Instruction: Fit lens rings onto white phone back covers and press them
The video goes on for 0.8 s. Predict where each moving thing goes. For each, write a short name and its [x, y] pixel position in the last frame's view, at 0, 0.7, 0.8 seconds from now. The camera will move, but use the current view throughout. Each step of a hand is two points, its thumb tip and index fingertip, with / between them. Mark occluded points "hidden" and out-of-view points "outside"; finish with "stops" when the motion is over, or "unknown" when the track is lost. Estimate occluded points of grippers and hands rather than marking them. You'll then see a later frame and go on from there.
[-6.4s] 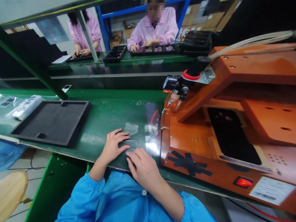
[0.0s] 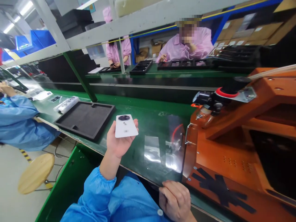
left hand: [116, 120]/[129, 116] [119, 122]/[129, 118] [123, 125]/[128, 118]

